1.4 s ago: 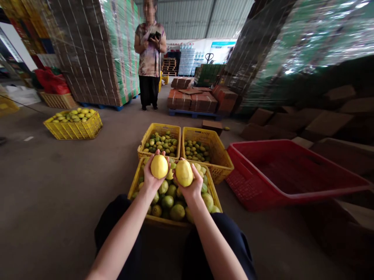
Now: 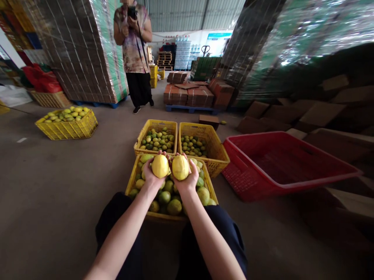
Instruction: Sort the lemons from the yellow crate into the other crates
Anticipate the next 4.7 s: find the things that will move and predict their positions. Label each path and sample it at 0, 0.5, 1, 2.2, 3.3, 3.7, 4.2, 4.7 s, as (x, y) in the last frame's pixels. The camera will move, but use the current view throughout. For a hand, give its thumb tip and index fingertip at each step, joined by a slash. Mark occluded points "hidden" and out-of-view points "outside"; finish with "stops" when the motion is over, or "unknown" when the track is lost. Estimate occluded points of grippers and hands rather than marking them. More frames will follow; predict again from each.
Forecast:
yellow lemon: (160, 166) (161, 166) (142, 161) (196, 137) hidden hidden hidden hidden
large pale green lemon: hidden hidden (154, 187) (154, 187) (150, 190) (156, 173) (193, 162) (199, 167)
left hand: (155, 158)/(158, 149) (156, 157)/(160, 150) (137, 157)/(142, 150) (187, 132)/(187, 134) (153, 201)/(153, 185) (159, 176)/(154, 166) (161, 160)/(163, 160) (144, 189)/(139, 184)

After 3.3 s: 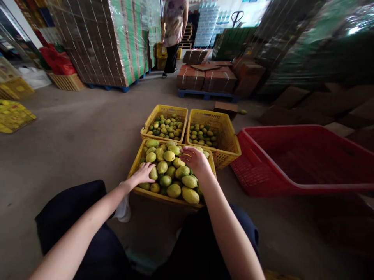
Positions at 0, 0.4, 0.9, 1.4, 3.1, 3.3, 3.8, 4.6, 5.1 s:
large pale green lemon: (153, 173) (159, 157) (198, 150) (204, 155) (178, 152) (197, 143) (186, 141) (179, 149) (186, 148)
small yellow-green lemon: hidden hidden (147, 167) (146, 167) (165, 140) (162, 131) (159, 135) (155, 140) (161, 142)
left hand: (155, 183)/(156, 169) (162, 160)/(158, 151) (165, 145)/(167, 146) (148, 172)/(144, 166) (173, 145)/(166, 139) (174, 142)/(162, 124) (162, 144)/(170, 131) (158, 132)/(163, 137) (161, 134)/(167, 135)
right hand: (188, 148)/(186, 148) (181, 150)/(179, 146) (206, 140)/(201, 142) (213, 144)/(204, 148) (186, 143)/(175, 143) (203, 135)/(197, 134) (176, 144)/(186, 132) (185, 137)/(177, 141) (192, 141)/(185, 142)

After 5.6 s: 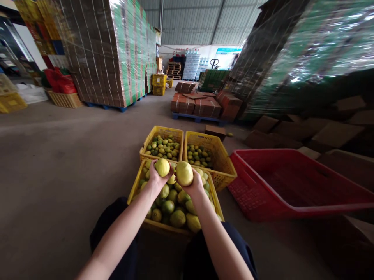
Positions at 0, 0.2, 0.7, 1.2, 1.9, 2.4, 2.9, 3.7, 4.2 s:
small yellow-green lemon: (162, 167) (163, 165) (165, 163) (169, 163) (168, 163) (167, 168) (163, 167) (160, 164) (164, 164)
left hand: (157, 159)/(162, 160) (156, 157)/(163, 156) (159, 158)/(168, 156) (165, 157)/(173, 160) (163, 150)/(169, 153) (161, 155)/(168, 159) (158, 160)/(162, 159) (157, 154)/(157, 156) (165, 157)/(163, 154)
right hand: (187, 165)/(184, 165) (188, 163)/(183, 164) (186, 162)/(183, 164) (185, 161)/(184, 163) (182, 165)/(187, 156) (175, 175)/(184, 162) unknown

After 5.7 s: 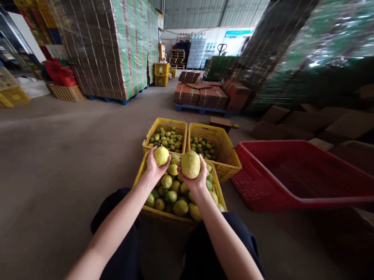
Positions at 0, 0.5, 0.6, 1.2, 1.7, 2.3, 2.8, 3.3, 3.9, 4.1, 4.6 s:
large pale green lemon: (191, 164) (186, 166) (186, 167) (183, 161) (184, 159) (185, 166) (191, 165) (185, 168) (179, 171) (182, 171) (185, 170)
small yellow-green lemon: (161, 156) (162, 153) (164, 154) (165, 152) (168, 152) (167, 150) (163, 158) (169, 165) (168, 162) (167, 161) (166, 159)
left hand: (156, 148)/(161, 148) (157, 148)/(169, 149) (158, 150)/(167, 148) (159, 148)/(171, 149) (162, 147)/(171, 150) (160, 143)/(168, 142) (159, 151)/(167, 149) (166, 156)/(169, 155) (164, 154)/(164, 154) (163, 153)/(166, 153) (161, 153)/(167, 151)
right hand: (196, 155)/(189, 155) (191, 154)/(187, 157) (191, 154)/(186, 157) (187, 155)/(183, 154) (182, 157)/(182, 155) (190, 154)/(185, 155) (199, 151)/(190, 154) unknown

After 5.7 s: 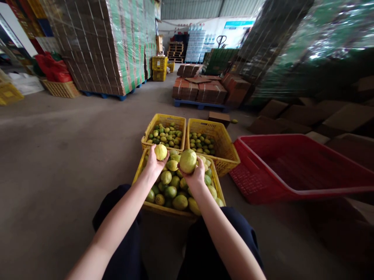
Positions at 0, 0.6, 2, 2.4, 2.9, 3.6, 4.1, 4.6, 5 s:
large pale green lemon: (188, 161) (185, 163) (235, 189) (218, 210) (204, 254) (206, 228) (214, 140) hidden hidden
small yellow-green lemon: (161, 152) (164, 152) (177, 137) hidden hidden hidden hidden hidden hidden
left hand: (156, 144)/(158, 145) (162, 143)/(166, 143) (160, 135)/(159, 138) (147, 235)/(159, 239) (115, 229)/(123, 227) (99, 237)/(105, 217) (124, 231)/(130, 228) (154, 193)/(147, 186) (160, 180)/(155, 175)
right hand: (196, 155)/(193, 155) (193, 149)/(184, 153) (242, 181)/(236, 179) (224, 203)/(215, 201) (209, 240)/(198, 238) (208, 217)/(201, 218) (211, 168)/(208, 165) (205, 169)/(206, 166) (186, 172)/(184, 171)

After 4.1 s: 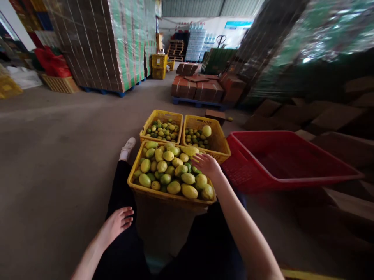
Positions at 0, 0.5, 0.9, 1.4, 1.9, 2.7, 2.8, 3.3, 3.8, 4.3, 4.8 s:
green lemon: (181, 170) (181, 170) (179, 170) (193, 167) (184, 159) (183, 158) (183, 158) (179, 165) (179, 167) (180, 169) (183, 168)
small bright yellow lemon: (155, 185) (155, 185) (155, 185) (156, 185) (155, 167) (163, 152) (164, 150) (169, 161) stops
left hand: (124, 209)/(130, 208) (151, 179)/(145, 174) (158, 167)/(153, 162) (158, 187)/(154, 183) (151, 165)/(152, 167) unknown
right hand: (203, 155)/(200, 153) (198, 157)/(198, 154) (181, 159)/(179, 158) (198, 159)/(195, 160) (189, 154)/(184, 157) (177, 161)/(183, 154) (176, 161)/(185, 152) (171, 169)/(179, 156) unknown

